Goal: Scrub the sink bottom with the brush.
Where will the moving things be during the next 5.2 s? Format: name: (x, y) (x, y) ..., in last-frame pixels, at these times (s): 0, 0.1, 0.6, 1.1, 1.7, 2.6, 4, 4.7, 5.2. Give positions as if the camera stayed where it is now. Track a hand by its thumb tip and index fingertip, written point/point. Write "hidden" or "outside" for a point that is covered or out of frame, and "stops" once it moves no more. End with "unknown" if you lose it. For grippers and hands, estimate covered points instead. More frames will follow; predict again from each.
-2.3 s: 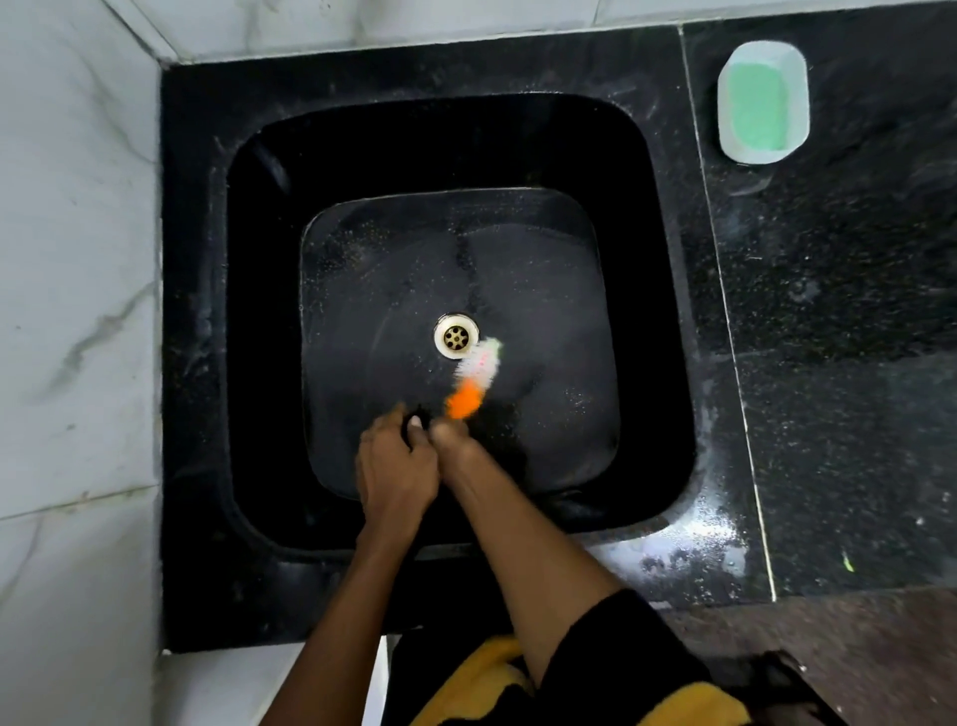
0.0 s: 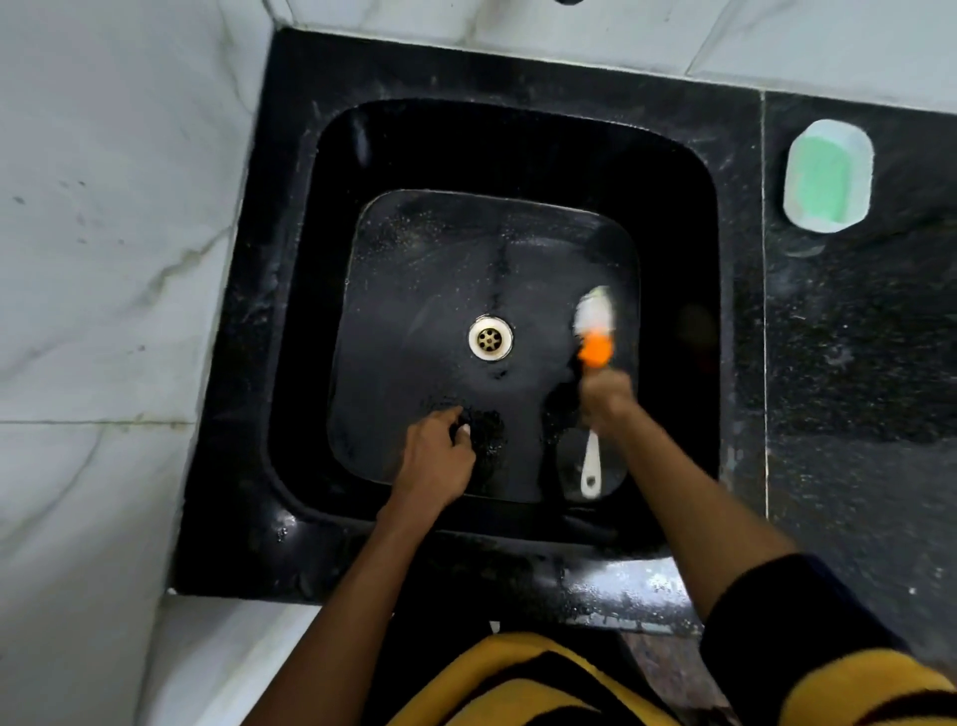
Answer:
orange and white bottle brush: (595, 352) (537, 380) (535, 360) (526, 365) (565, 346) (525, 352) (510, 352) (518, 325) (480, 331)
right hand: (581, 362)/(588, 374) (549, 409)/(563, 411) (568, 360)/(564, 366) (553, 369)/(553, 372) (594, 339)/(598, 338) (552, 377)/(558, 376) (539, 382)/(544, 404) (532, 309)/(553, 310) (502, 313)/(501, 314)

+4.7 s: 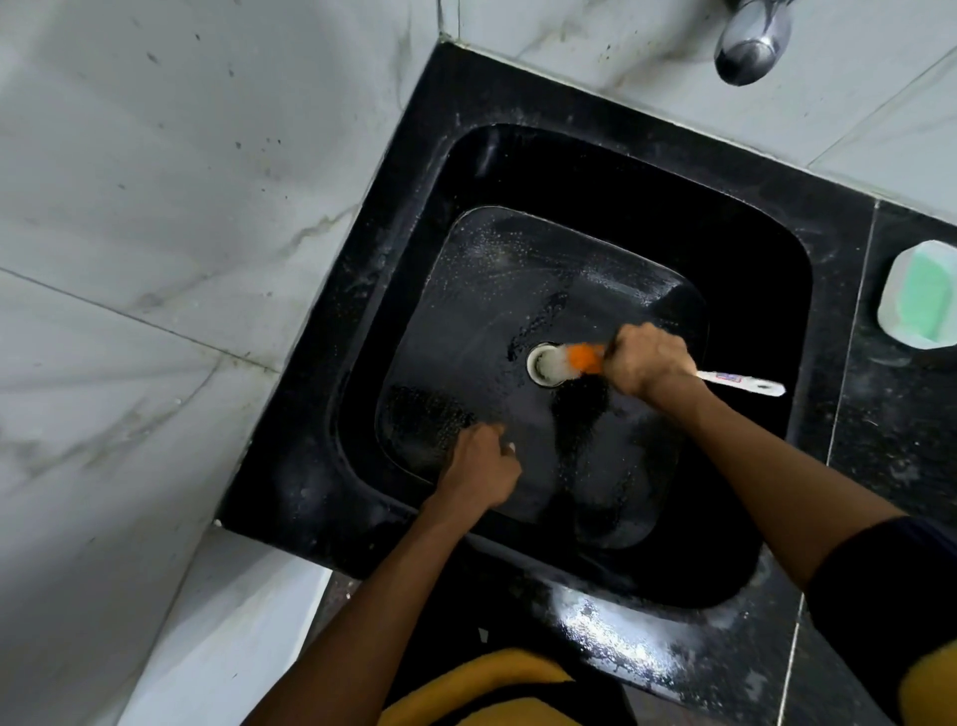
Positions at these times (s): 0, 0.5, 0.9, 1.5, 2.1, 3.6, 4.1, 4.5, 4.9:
orange and white bottle brush: (585, 359) (550, 355) (563, 369) (555, 401) (580, 380) (547, 397) (578, 397) (547, 373) (573, 345)
left hand: (508, 448)/(504, 441) (509, 445)/(506, 433) (507, 448)/(506, 437) (507, 447)/(505, 435) (510, 451)/(508, 433) (511, 460)/(510, 454) (506, 454)/(505, 443) (541, 441)/(550, 455) (537, 430)/(548, 449)
right hand: (604, 347)/(623, 354) (577, 344)/(573, 344) (585, 363)/(584, 365) (567, 417)/(577, 419) (593, 391)/(606, 395) (558, 410)/(566, 405) (590, 410)/(604, 412) (548, 392)/(535, 413) (545, 370)/(537, 377)

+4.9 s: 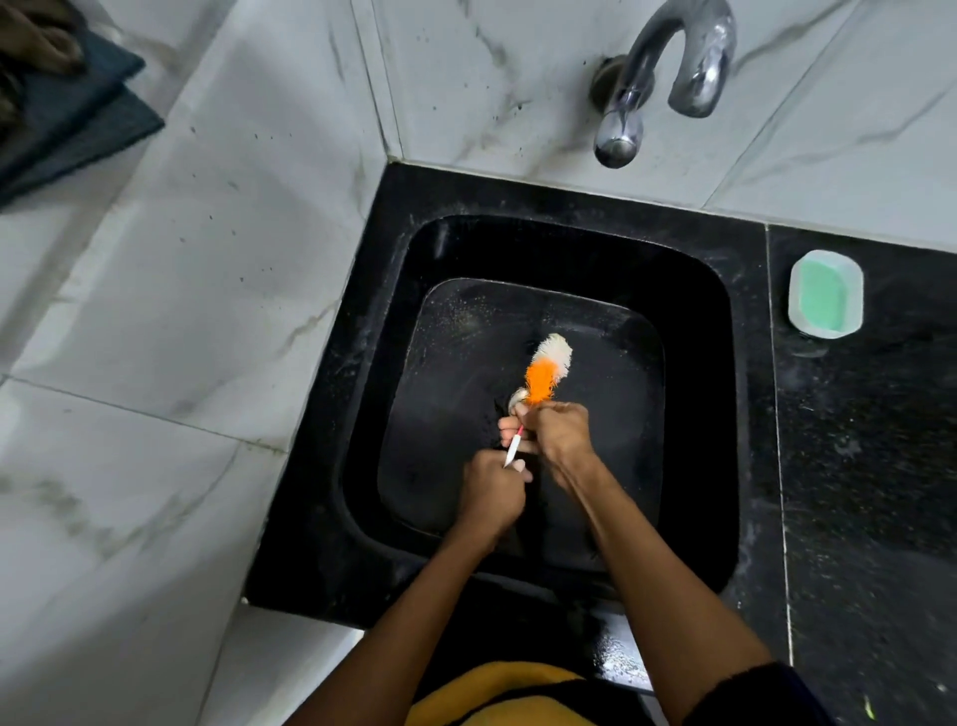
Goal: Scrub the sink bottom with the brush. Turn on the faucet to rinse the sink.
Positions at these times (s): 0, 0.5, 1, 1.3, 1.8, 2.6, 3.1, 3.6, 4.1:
orange and white bottle brush: (538, 385) (535, 383) (546, 364) (547, 364) (544, 332) (475, 380) (462, 388) (441, 399) (433, 397)
left hand: (520, 465)/(533, 480) (501, 468)/(516, 487) (499, 451)/(511, 471) (504, 454)/(508, 462) (512, 412)/(532, 429) (464, 482)/(487, 500) (452, 488)/(477, 505) (436, 497)/(460, 515) (429, 500)/(452, 516)
right hand: (519, 411)/(513, 418) (509, 407)/(505, 404) (515, 386)/(513, 382) (520, 393)/(527, 386) (555, 323)/(565, 332) (585, 126)/(608, 144) (575, 337)/(571, 330) (578, 333)/(554, 336) (553, 260)/(518, 254)

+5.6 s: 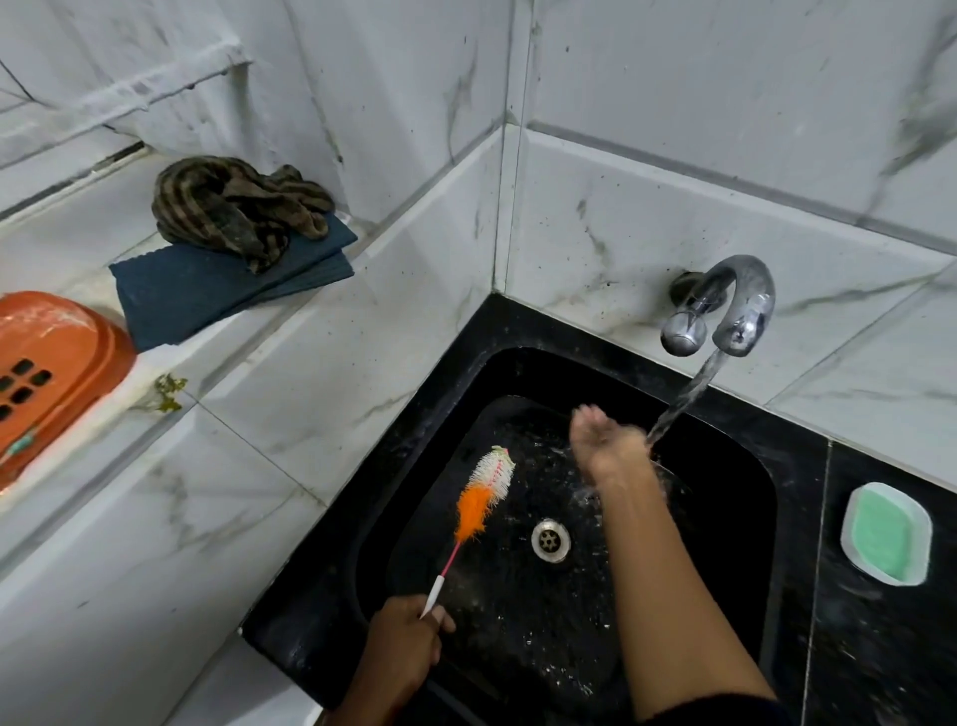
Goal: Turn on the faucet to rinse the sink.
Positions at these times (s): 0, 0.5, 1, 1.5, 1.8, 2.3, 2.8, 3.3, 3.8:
orange and white bottle brush: (473, 512) (452, 508) (464, 513) (459, 510) (460, 512) (448, 505) (458, 495) (469, 481) (476, 476)
left hand: (433, 611)/(448, 637) (417, 605)/(432, 633) (428, 609)/(441, 635) (424, 606)/(437, 632) (424, 605)/(438, 631) (411, 601)/(424, 626) (417, 590)/(430, 612) (427, 570)/(440, 595) (433, 561)/(446, 588)
right hand: (614, 429)/(589, 405) (604, 415)/(600, 399) (511, 377)/(486, 382) (622, 461)/(633, 452) (504, 390)/(481, 392) (619, 451)/(630, 441) (526, 365)/(501, 369) (622, 471)/(624, 457) (641, 420)/(616, 394)

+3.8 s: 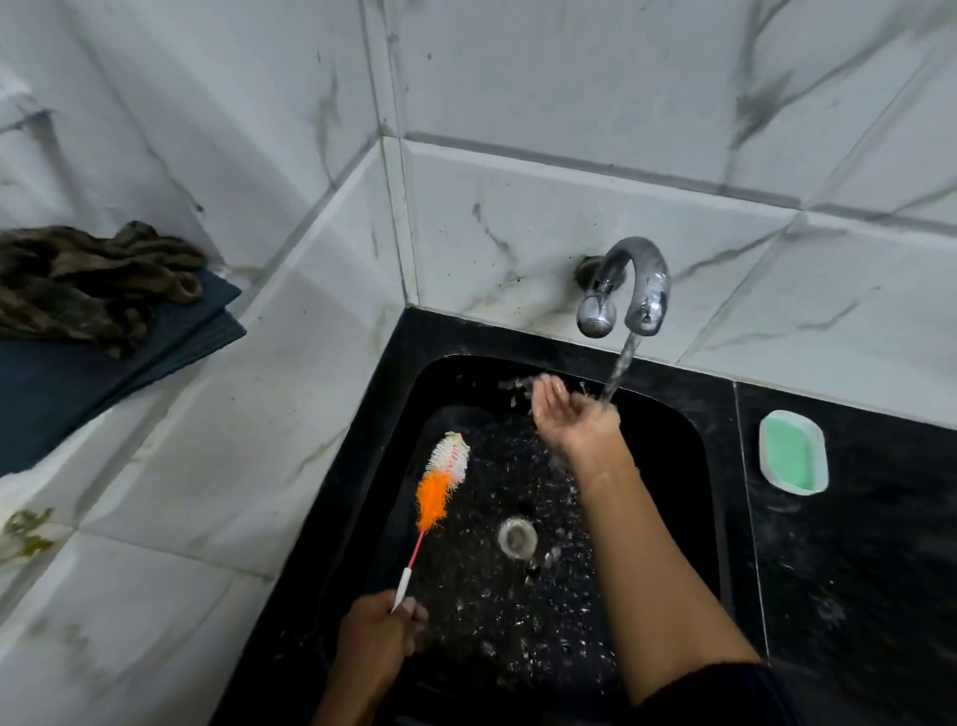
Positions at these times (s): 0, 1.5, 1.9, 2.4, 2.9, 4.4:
orange and white bottle brush: (431, 501) (454, 499) (457, 492) (448, 493) (400, 526) (442, 488)
left hand: (406, 603)/(426, 626) (428, 597)/(445, 621) (429, 590)/(446, 614) (422, 594)/(440, 615) (377, 638)/(397, 660) (414, 589)/(432, 610)
right hand: (576, 404)/(548, 385) (633, 440)/(613, 425) (572, 437)/(576, 432) (621, 460)/(607, 444) (514, 449)/(510, 463) (595, 437)/(580, 416)

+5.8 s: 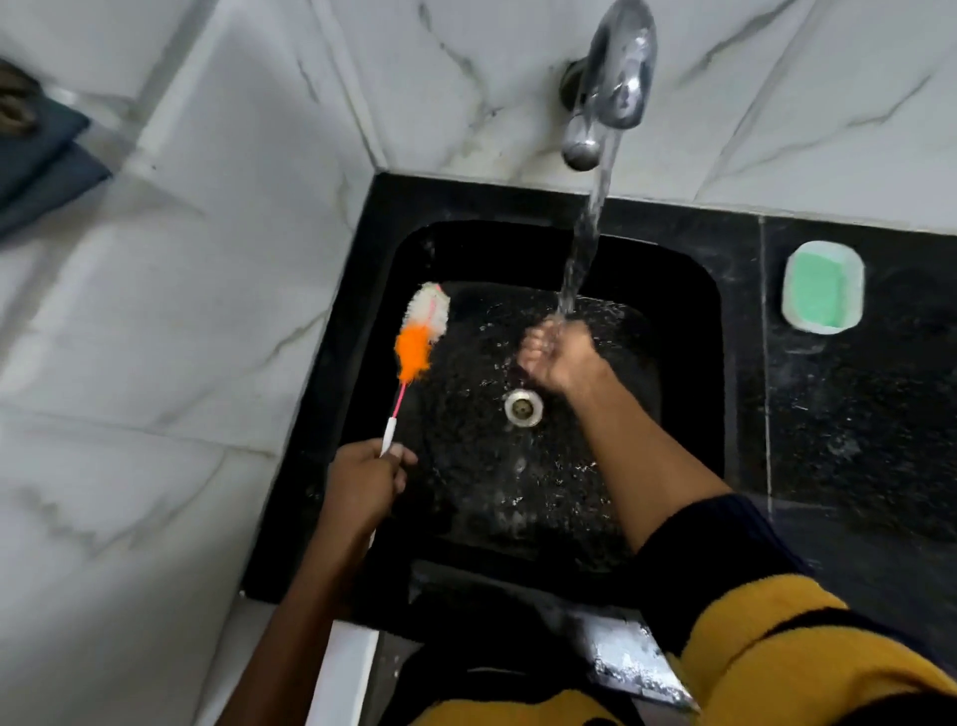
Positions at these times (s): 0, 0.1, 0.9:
orange and white bottle brush: (411, 353) (402, 345) (422, 295)
left hand: (394, 448)/(414, 466) (378, 436)/(398, 455) (359, 356)/(366, 375)
right hand: (547, 334)/(552, 332) (562, 340)/(560, 338) (554, 364)/(551, 353)

